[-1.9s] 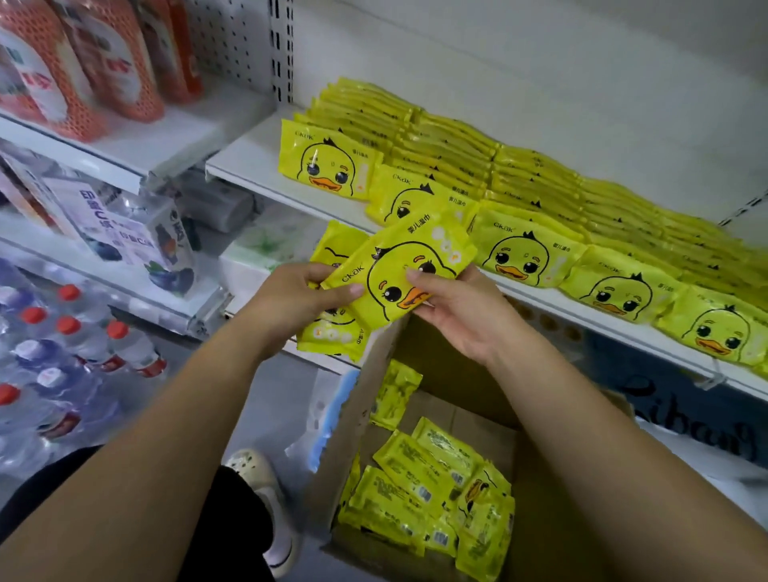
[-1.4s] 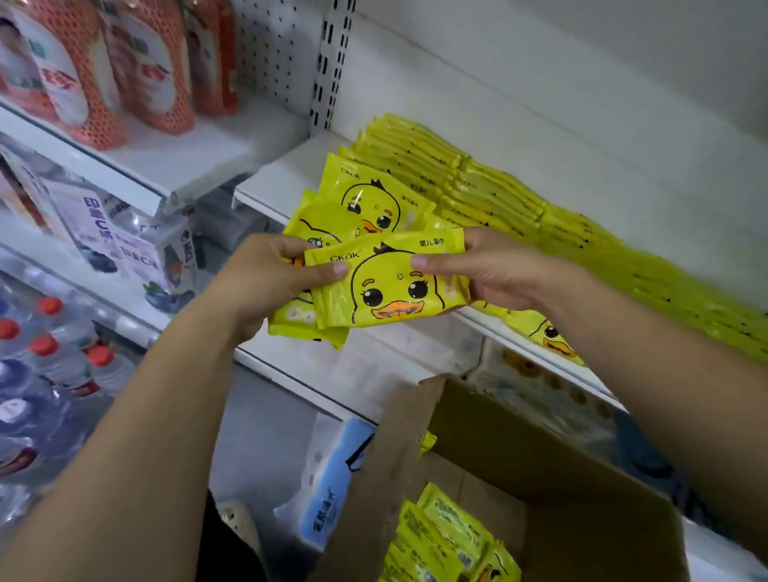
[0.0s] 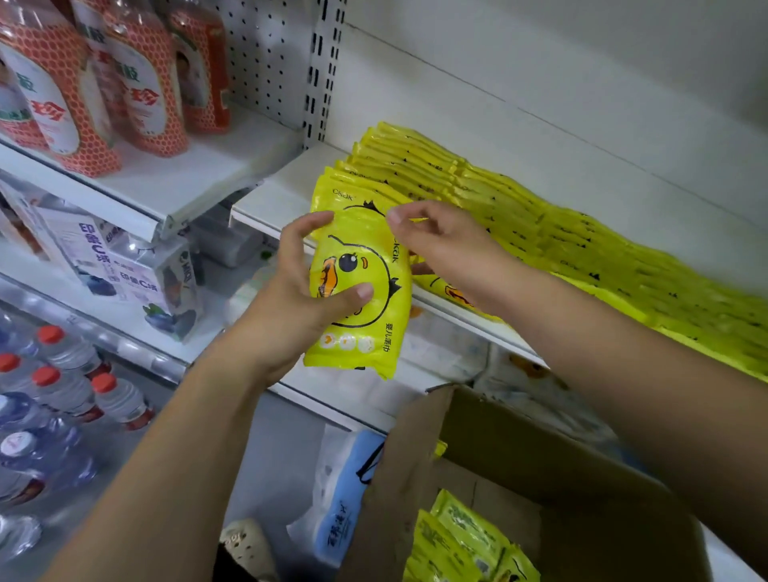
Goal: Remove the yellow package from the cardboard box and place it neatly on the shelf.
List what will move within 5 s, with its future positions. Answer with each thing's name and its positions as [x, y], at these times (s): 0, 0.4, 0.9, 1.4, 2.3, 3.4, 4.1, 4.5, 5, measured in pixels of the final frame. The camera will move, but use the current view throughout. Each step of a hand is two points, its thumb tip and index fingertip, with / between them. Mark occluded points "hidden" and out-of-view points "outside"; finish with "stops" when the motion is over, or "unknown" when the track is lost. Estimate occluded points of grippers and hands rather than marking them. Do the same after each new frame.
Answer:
yellow duck wipes pack: [358, 292] [420, 340] [480, 355] [493, 306] [379, 253] [320, 125] [332, 130] [329, 127] [337, 127]
left hand: [367, 291]/[338, 223] [420, 317]/[417, 303] [439, 294]/[445, 304] [437, 251]/[452, 253] [294, 211]/[333, 215] [278, 195]/[269, 196] [280, 213]/[268, 194] [283, 205]/[273, 194] [331, 194]/[333, 191]
right hand: [382, 216]/[388, 220] [463, 290]/[448, 312] [541, 332]/[520, 333] [580, 278]/[567, 290] [451, 241]/[456, 236] [322, 126]/[336, 115] [346, 138]/[351, 113] [342, 131]/[350, 103] [400, 139]/[404, 127]

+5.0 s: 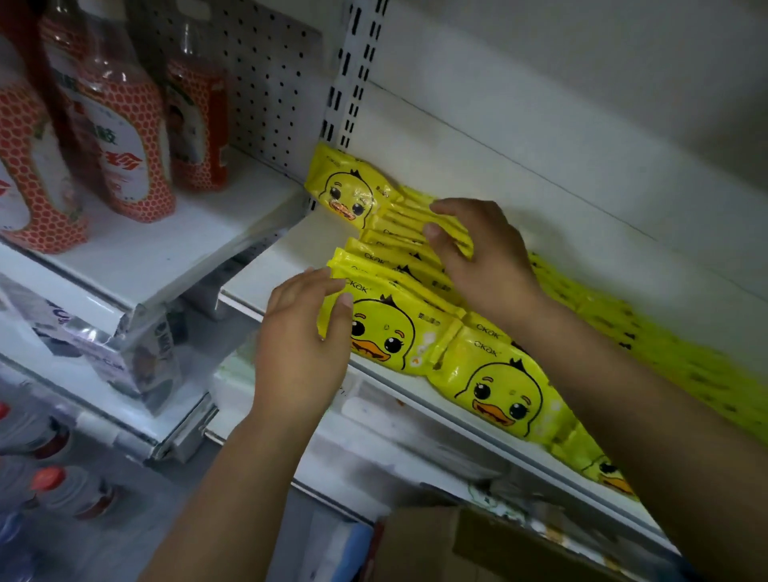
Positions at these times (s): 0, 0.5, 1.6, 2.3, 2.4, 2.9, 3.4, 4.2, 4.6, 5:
left hand: [343, 294]/[346, 285] [505, 545]/[481, 497] outside outside outside outside outside outside outside outside
right hand: [431, 228]/[434, 210] outside/[563, 546] outside outside outside outside outside outside outside outside

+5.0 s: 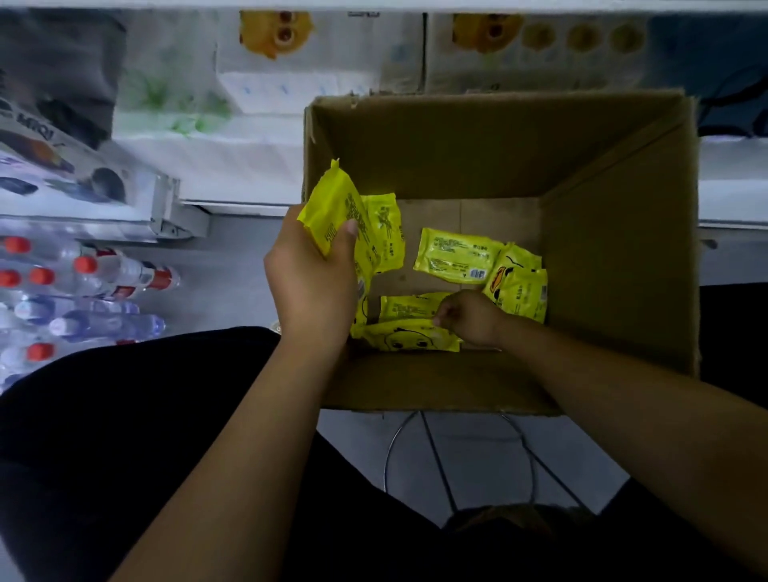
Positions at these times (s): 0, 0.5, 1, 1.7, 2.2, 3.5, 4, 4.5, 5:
yellow duck wipes pack: [338, 216] [388, 276] [418, 328] [369, 346] [151, 218] outside outside outside outside
yellow duck wipes pack: [408, 336] [480, 263] [527, 319] [401, 247] [167, 41] outside outside outside outside
left hand: [347, 215]/[327, 203] [353, 227]/[317, 154] [425, 262]/[449, 294] [259, 211]/[309, 206] [47, 111]/[119, 148] outside outside outside outside
right hand: [440, 322]/[443, 328] [524, 252]/[524, 267] [678, 255]/[622, 276] [512, 224]/[485, 227] outside outside outside outside outside

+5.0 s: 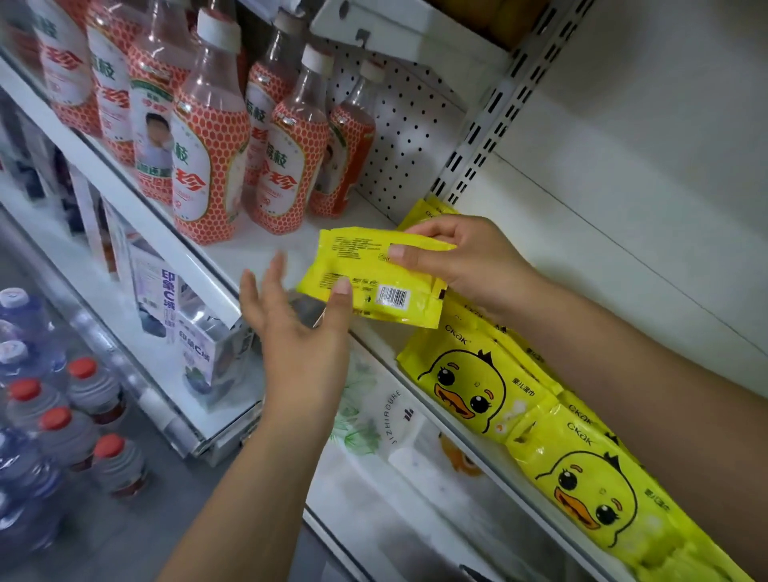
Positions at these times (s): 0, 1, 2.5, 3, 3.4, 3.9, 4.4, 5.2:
yellow duck wipes pack: [378, 276] [390, 314] [422, 248] [421, 242] [430, 245] [450, 256] stops
left hand: [346, 272]/[300, 242] [332, 289]/[324, 278] [376, 344]/[348, 304] [374, 344]/[349, 302] [380, 339]/[357, 313] [523, 482]/[506, 451] outside outside
right hand: [389, 255]/[399, 243] [412, 291]/[410, 277] [422, 262]/[459, 217] [428, 261]/[460, 214] [445, 243]/[477, 218] [576, 490]/[584, 445] outside outside

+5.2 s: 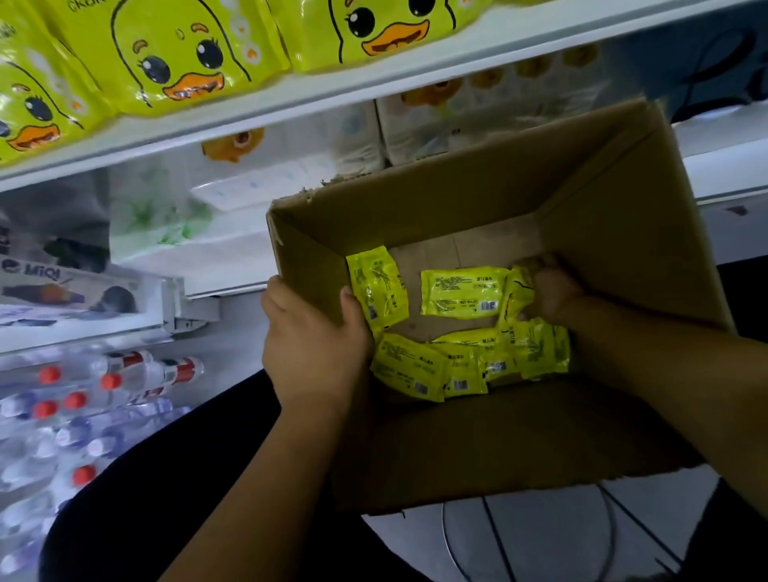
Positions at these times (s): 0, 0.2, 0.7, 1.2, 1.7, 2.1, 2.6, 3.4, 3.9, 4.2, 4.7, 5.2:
yellow duck wipes pack: [538, 348] [538, 348] [528, 352] [525, 384] [598, 527] [658, 567] [589, 538] [616, 526] [656, 510] [655, 499] [583, 475] [589, 465]
yellow duck wipes pack: [517, 295] [514, 295] [518, 308] [533, 330] [593, 405] [679, 514] [615, 463] [619, 476] outside outside [613, 578] [608, 566]
left hand: [344, 289]/[286, 281] [341, 290]/[281, 280] [338, 290]/[280, 282] [466, 435]/[433, 403] outside/[503, 487] [570, 568]/[598, 497] outside/[484, 494] [445, 581]/[515, 499] [562, 568]/[577, 524] [625, 578]/[572, 517] [521, 550]/[526, 514] [513, 521]/[527, 535]
right hand: [518, 325]/[522, 270] [509, 321]/[517, 267] [512, 339]/[524, 290] [597, 380]/[557, 328] [740, 538]/[628, 423] outside [762, 434]/[647, 386] outside/[677, 415] outside/[752, 408] outside/[730, 371] [712, 417]/[712, 395] [723, 403]/[719, 367]

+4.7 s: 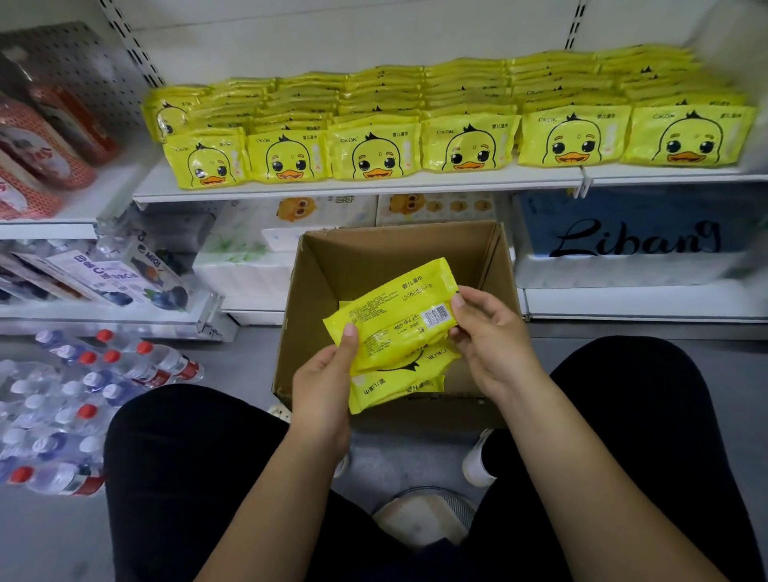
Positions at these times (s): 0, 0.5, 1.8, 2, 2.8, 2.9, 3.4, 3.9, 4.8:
yellow duck wipes pack: [394, 314] [402, 321] [214, 212] [181, 200] [124, 124] [136, 119] [170, 131] stops
yellow duck wipes pack: [402, 374] [405, 378] [172, 287] [160, 243] [87, 200] [90, 196] [94, 184] [120, 159] [127, 159]
left hand: [357, 326]/[370, 339] [361, 330]/[370, 357] [133, 231]/[158, 287] [87, 203]/[154, 244] [71, 206]/[65, 206] [76, 199]/[69, 201] [81, 191]/[71, 188] [83, 159]/[80, 163] [84, 181]/[107, 175]
right hand: [450, 302]/[451, 294] [459, 302]/[467, 297] [220, 168]/[229, 176] [186, 158]/[196, 167] [107, 117]/[119, 115] [120, 115]/[134, 106] [158, 128]/[156, 105] [104, 105]/[122, 124] [125, 101]/[123, 113]

